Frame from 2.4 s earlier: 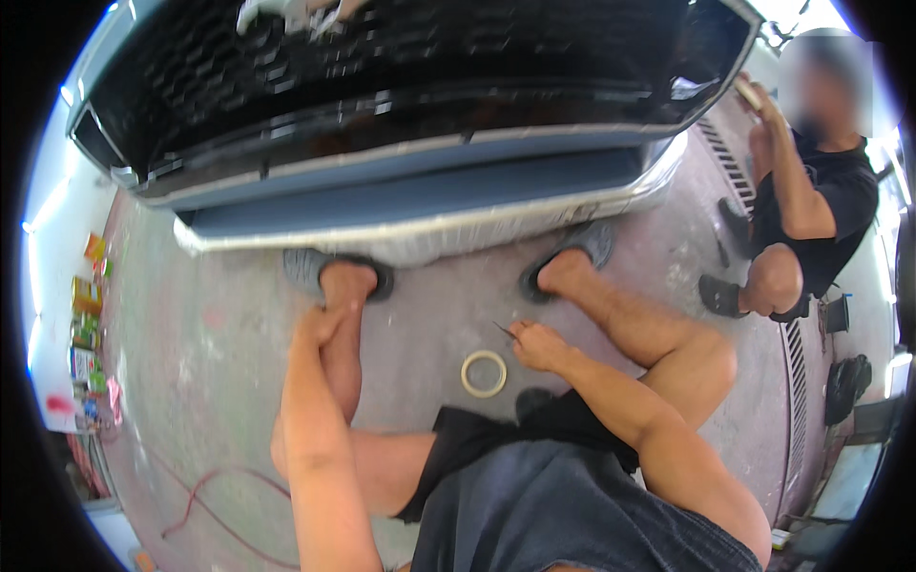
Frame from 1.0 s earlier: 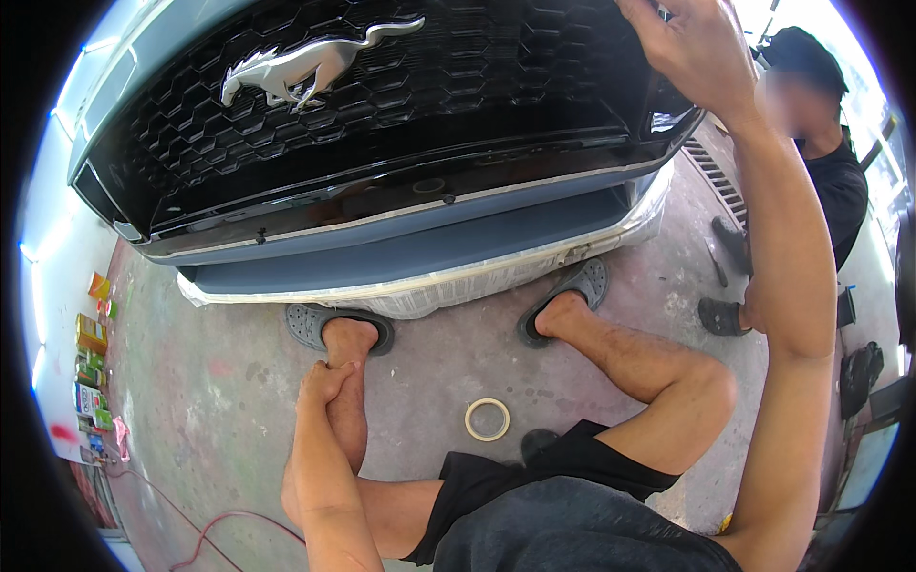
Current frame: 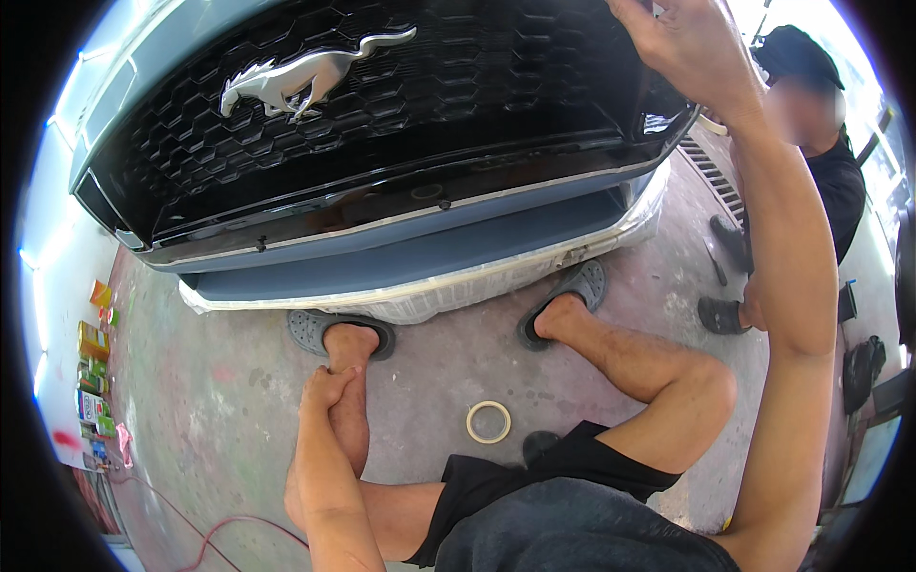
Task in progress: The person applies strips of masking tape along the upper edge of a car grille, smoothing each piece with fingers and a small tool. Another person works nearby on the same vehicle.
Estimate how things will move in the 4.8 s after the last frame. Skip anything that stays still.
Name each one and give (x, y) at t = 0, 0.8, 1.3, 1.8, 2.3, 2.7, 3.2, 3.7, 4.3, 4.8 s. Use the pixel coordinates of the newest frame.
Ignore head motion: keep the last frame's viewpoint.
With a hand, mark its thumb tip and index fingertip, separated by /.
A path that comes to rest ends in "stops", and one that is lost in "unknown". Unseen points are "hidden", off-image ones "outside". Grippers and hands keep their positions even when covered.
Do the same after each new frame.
slim metal utility knife: hidden (657, 14) (660, 39) (627, 43) (642, 39) (638, 38) (634, 36) (634, 33) (615, 29) (573, 19)
right hand: outside (683, 17)/(663, 4) (685, 57)/(673, 41) (620, 56)/(604, 63) outside/(605, 26) outside/(600, 20) outside/(600, 18) outside/(603, 15) outside/(573, 13) outside/(531, 7)

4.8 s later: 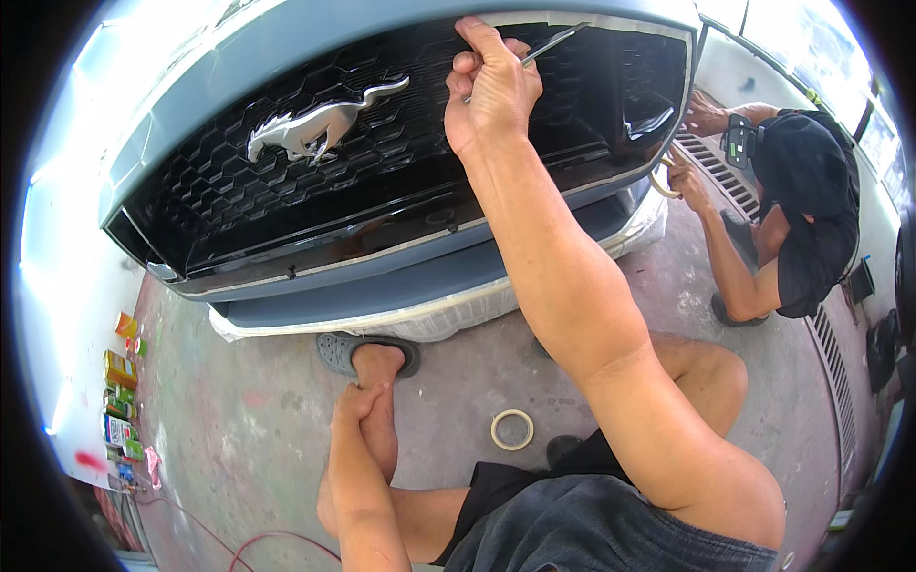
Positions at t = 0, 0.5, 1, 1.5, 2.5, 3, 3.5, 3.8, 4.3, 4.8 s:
slim metal utility knife: (541, 50) (534, 42) (633, 109) (683, 176) (655, 171) (651, 175) (645, 174) (633, 172) (629, 172) (572, 48)
left hand: (384, 388)/(351, 388) (384, 387)/(353, 388) (376, 384)/(349, 385) (445, 76)/(454, 81) (470, 24)/(466, 25) (445, 30)/(445, 33) (448, 26)/(449, 25) (459, 30)/(459, 30) (464, 20)/(468, 26) (462, 21)/(471, 26)
right hand: (465, 20)/(504, 44) (462, 21)/(483, 34) (576, 100)/(575, 119) (643, 154)/(643, 166) (616, 168)/(618, 182) (610, 171)/(613, 184) (606, 174)/(608, 185) (598, 174)/(600, 187) (604, 174)/(601, 184) (597, 63)/(585, 49)

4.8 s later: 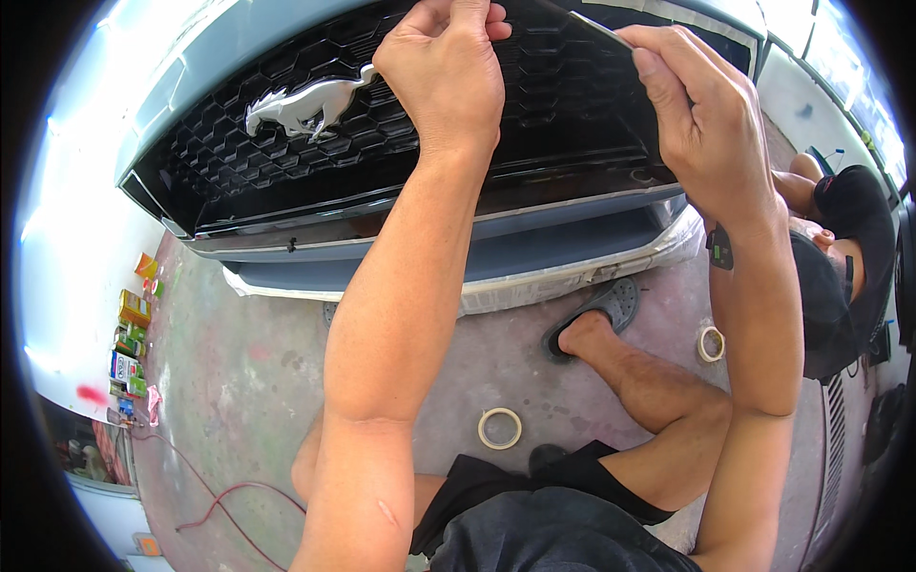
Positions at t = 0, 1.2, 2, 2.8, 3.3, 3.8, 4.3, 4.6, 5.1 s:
slim metal utility knife: (607, 33) outside outside outside outside outside outside outside outside
right hand: (638, 56)/(624, 36) (628, 13)/(615, 7) (610, 11)/(592, 0) (604, 11)/(588, 6) (594, 8)/(578, 1) (598, 5)/outside (623, 15)/(602, 2) (614, 20)/(590, 0) (608, 5)/outside

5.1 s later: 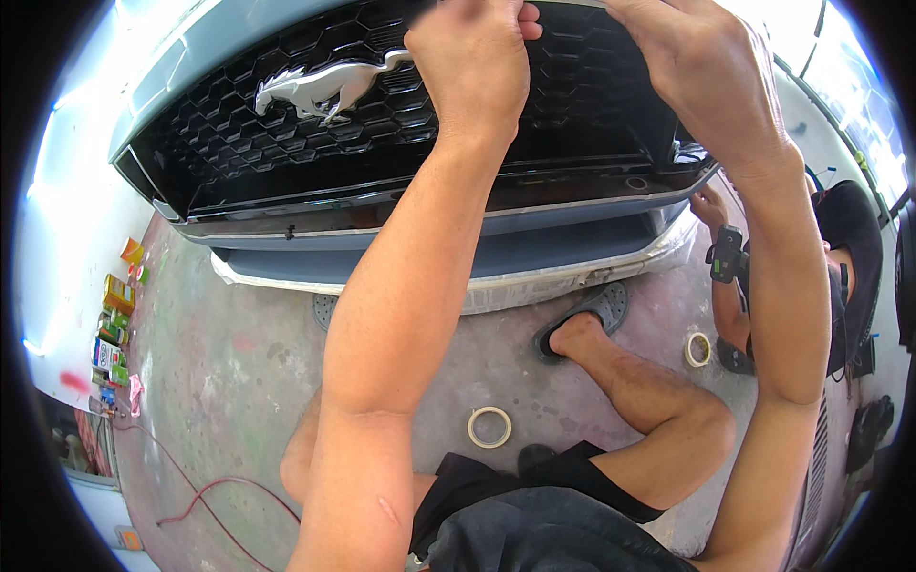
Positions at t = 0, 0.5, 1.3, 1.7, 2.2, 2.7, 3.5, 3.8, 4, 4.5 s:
slim metal utility knife: (626, 8) (655, 15) (684, 234) (679, 281) (679, 291) (675, 295) (664, 309) (670, 307) (664, 315) (564, 344)
left hand: outside/(531, 2) outside/(524, 4) (501, 19)/(478, 8) (569, 82)/(604, 65) (580, 60)/(634, 29) (511, 57)/(551, 16) (558, 65)/(585, 66) (571, 65)/(583, 63) (520, 98)/(568, 86) (257, 267)/(245, 269)
right hand: (642, 21)/(625, 10) (703, 44)/(685, 35) (731, 263)/(731, 240) (701, 300)/(699, 280) (699, 307)/(699, 291) (697, 312)/(696, 297) (682, 323)/(680, 307) (684, 322)/(684, 305) (677, 326)/(676, 312) (578, 352)/(581, 348)

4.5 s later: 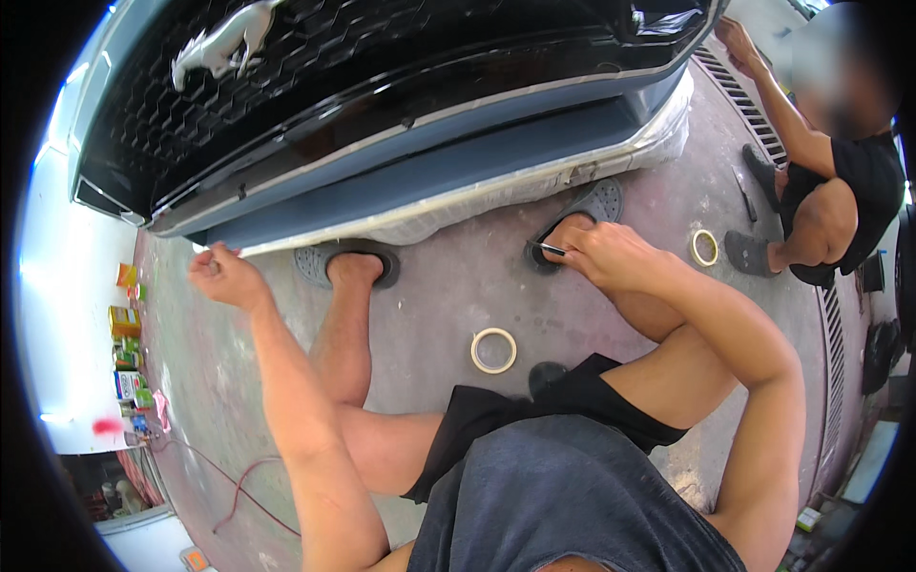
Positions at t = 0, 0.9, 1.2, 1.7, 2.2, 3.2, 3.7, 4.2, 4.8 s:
slim metal utility knife: (551, 249) (509, 313) stops
roll of masking tape: (492, 350) (492, 350) (492, 350) (492, 350) (492, 350) (492, 350) (492, 350) (491, 351) (473, 307)
left hand: (221, 247)/(211, 252) (351, 298)/(325, 308) (352, 299)/(326, 307) (353, 298)/(327, 306) (353, 298)/(326, 305) (353, 298)/(328, 305) (347, 296)/(327, 310) (477, 350)/(465, 341) (454, 303)/(455, 304)
right hand: (567, 256)/(571, 251) outside outside outside outside outside (636, 175)/(636, 179) (563, 251)/(567, 241) (486, 332)/(485, 278)

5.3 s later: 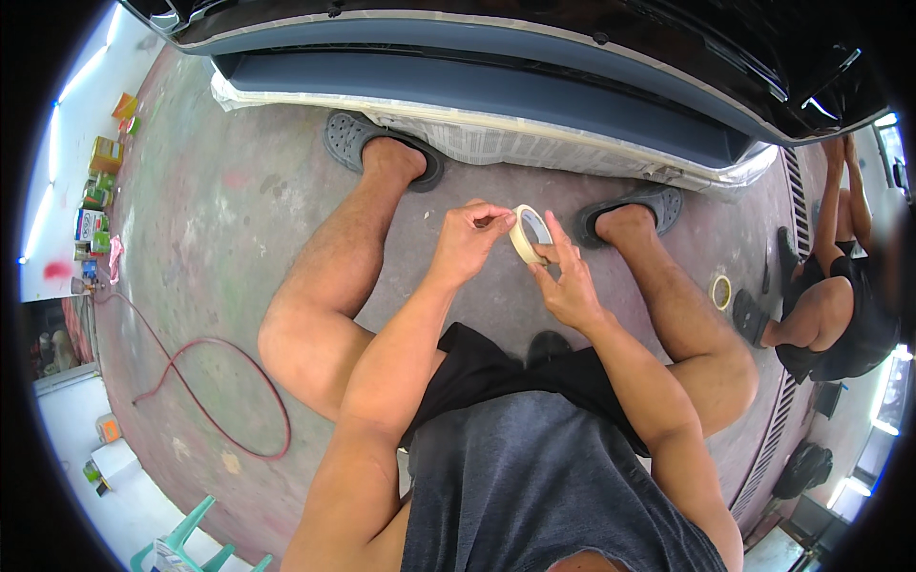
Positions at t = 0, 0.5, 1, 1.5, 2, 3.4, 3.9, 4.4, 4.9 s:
roll of masking tape: (531, 236) (548, 239) (543, 224) (540, 224) hidden (534, 309) stops
strip of masking tape: hidden (513, 221) (501, 195) (491, 202) (408, 157) (543, 35) hidden hidden hidden
left hand: (513, 221)/(512, 215) (494, 204)/(490, 206) (489, 183)/(476, 175) (505, 205)/(477, 186) (446, 163)/(407, 143) (532, 30)/(509, 7) unknown
right hand: (534, 268)/(552, 211) (528, 239)/(540, 186) (530, 222)/(532, 163) (513, 221)/(509, 213) (506, 271)/(507, 267) (618, 85)/(613, 63) unknown

